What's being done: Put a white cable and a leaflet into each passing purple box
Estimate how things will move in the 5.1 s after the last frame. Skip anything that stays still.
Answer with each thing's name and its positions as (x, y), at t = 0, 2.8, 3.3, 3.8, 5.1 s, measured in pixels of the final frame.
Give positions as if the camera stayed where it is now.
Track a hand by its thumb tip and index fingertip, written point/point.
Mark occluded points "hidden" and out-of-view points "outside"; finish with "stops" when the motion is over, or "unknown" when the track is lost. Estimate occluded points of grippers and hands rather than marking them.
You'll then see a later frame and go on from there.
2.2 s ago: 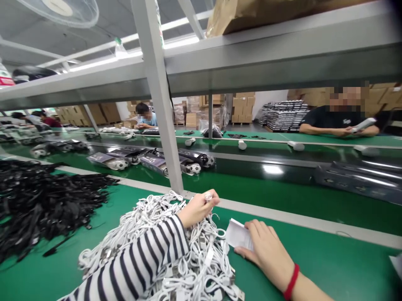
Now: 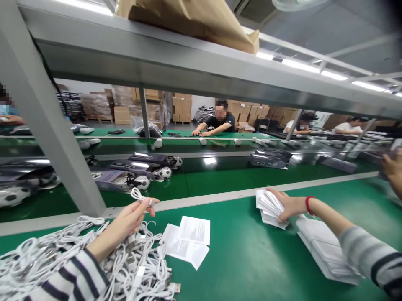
white folded leaflet: (195, 230) (195, 230) (195, 230) (195, 230) (244, 155)
fanned stack of white leaflets: (271, 207) (236, 230) stops
left hand: (153, 199)/(158, 202) (199, 171)/(197, 166) (207, 170)/(204, 167) unknown
right hand: (281, 220)/(267, 189) (208, 156)/(210, 158) unknown

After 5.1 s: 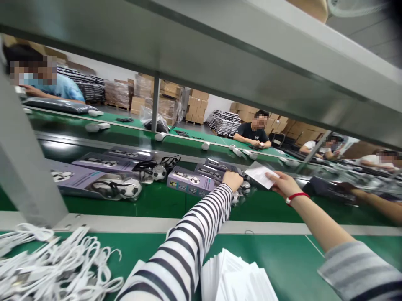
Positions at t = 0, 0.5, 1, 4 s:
left hand: (240, 180)/(239, 182) (245, 184)/(245, 182) (165, 296)/(175, 261) (182, 200)/(179, 214)
right hand: (266, 173)/(264, 175) (266, 177)/(266, 175) (244, 175)/(247, 174) outside/(250, 277)

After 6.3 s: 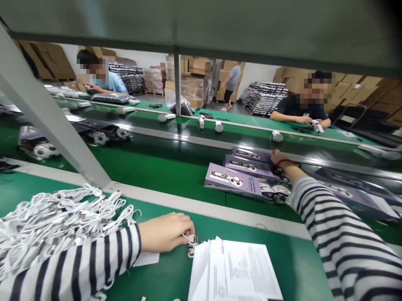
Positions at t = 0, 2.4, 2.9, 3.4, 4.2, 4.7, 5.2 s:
small white paper card: (146, 258) (148, 253) (203, 239) (181, 257) stops
white folded leaflet: hidden (245, 295) outside (329, 273) (367, 222) (382, 202) hidden
left hand: (190, 242)/(194, 240) (159, 246)/(154, 250) (211, 228)/(207, 237) outside unknown

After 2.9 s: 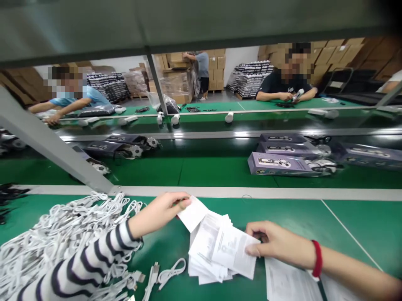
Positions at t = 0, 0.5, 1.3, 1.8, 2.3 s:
small white paper card: (192, 213) (180, 231) stops
coiled white USB cable: (167, 274) (172, 270) hidden hidden (149, 291)
white folded leaflet: (236, 250) (290, 216) (326, 175) (342, 157) hidden
left hand: (192, 201)/(194, 210) (164, 284)/(166, 274) unknown
right hand: (243, 253)/(252, 249) (300, 210)/(291, 208) unknown

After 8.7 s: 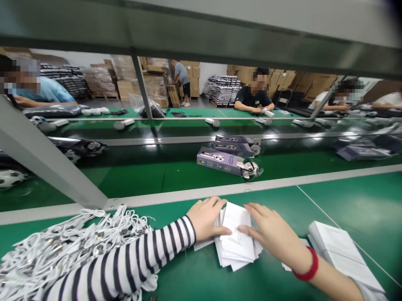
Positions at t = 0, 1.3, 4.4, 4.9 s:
purple product box: (221, 161) (240, 160) hidden hidden
bunch of white cables: hidden hidden (109, 252) (103, 246)
left hand: (231, 235)/(228, 204) (143, 286)/(158, 274) (104, 225)/(116, 226) (99, 224)/(115, 227)
right hand: (242, 226)/(243, 206) (260, 159)/(261, 161) unknown

